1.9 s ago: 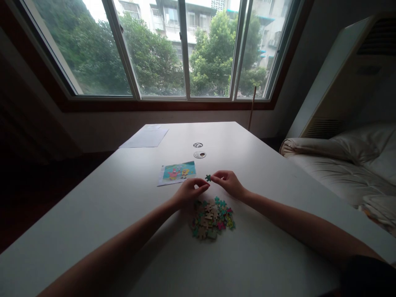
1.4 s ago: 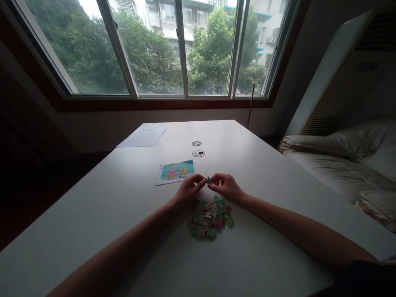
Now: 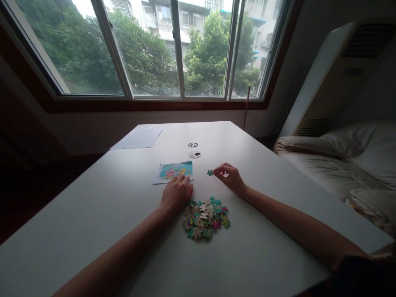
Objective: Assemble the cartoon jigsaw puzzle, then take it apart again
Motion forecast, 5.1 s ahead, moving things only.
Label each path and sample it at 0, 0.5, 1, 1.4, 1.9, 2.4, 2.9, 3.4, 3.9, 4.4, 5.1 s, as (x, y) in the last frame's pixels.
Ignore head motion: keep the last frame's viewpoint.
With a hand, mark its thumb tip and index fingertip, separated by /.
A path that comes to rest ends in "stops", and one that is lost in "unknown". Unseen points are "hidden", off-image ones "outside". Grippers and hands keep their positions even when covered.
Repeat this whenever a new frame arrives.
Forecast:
teal jigsaw piece: (210, 172) (200, 160) (198, 160) stops
teal jigsaw piece: (212, 199) (212, 199) (212, 199) (212, 199) (212, 199) (212, 199) (211, 197) (214, 199) (214, 181) (208, 181) (206, 182)
left hand: (193, 185)/(190, 179) (191, 183)/(190, 175) (191, 183)/(189, 173) (196, 184)/(194, 182) (195, 184)/(194, 181) (197, 189)/(198, 189) (198, 192)/(203, 193) (198, 197)/(212, 198) (201, 188)/(206, 189) (206, 187)/(206, 188) (204, 183)/(203, 186)
right hand: (215, 172)/(214, 172) (202, 160)/(202, 160) (199, 159)/(200, 159) (198, 157)/(198, 157) (198, 156)/(196, 156) (211, 200)/(206, 198) (216, 206)/(212, 200) (222, 208)/(219, 202) (211, 187)/(207, 184) (206, 182)/(205, 178) (205, 182)/(207, 179)

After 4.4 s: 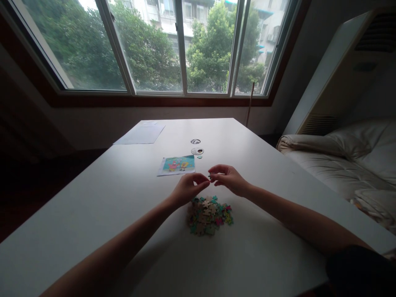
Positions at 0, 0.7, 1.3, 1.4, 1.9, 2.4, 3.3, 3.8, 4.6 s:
teal jigsaw piece: (212, 177) (209, 178) (207, 178) (207, 178) (216, 163) (214, 165) (202, 155) stops
left hand: (210, 182)/(210, 184) (208, 178)/(206, 182) (206, 178)/(204, 181) (206, 177)/(204, 181) (197, 185)/(198, 188) (189, 196)/(195, 196) (191, 201)/(193, 198) (191, 200)/(192, 198) (191, 191)/(190, 192)
right hand: (210, 177)/(209, 173) (210, 177)/(211, 175) (211, 184)/(209, 177) (212, 182)/(210, 177) (219, 167)/(218, 163) (217, 169)/(216, 165) (204, 155)/(204, 154) (204, 155)/(203, 155) (197, 156)/(197, 153)

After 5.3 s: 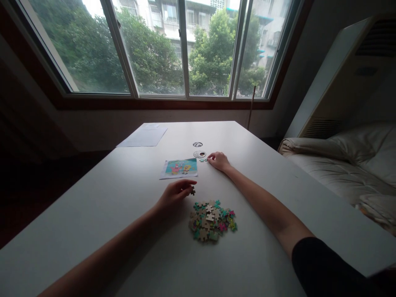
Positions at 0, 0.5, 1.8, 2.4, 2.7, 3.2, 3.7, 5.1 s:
dark green jigsaw piece: (193, 191) (201, 184) (221, 169) (221, 169) (218, 163) (212, 159) (212, 159) (216, 161)
left hand: (195, 189)/(196, 185) (202, 186)/(200, 186) (201, 204)/(202, 201) (203, 209)/(204, 206) (202, 208)/(202, 205) (203, 208)/(202, 204) (202, 208)/(201, 204) (211, 208)/(213, 210)
right hand: (208, 159)/(208, 159) (211, 183)/(211, 183) (223, 174)/(223, 169) (223, 173)/(222, 168) (219, 164)/(218, 162) (213, 161)/(213, 159) (214, 161)/(214, 159) (220, 208)/(221, 204)

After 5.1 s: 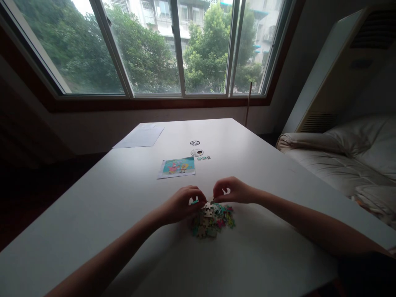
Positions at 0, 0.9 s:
green jigsaw piece: (205, 204) (208, 194)
left hand: (205, 204)/(207, 205) (210, 193)/(208, 197)
right hand: (214, 203)/(215, 199) (215, 192)/(210, 190)

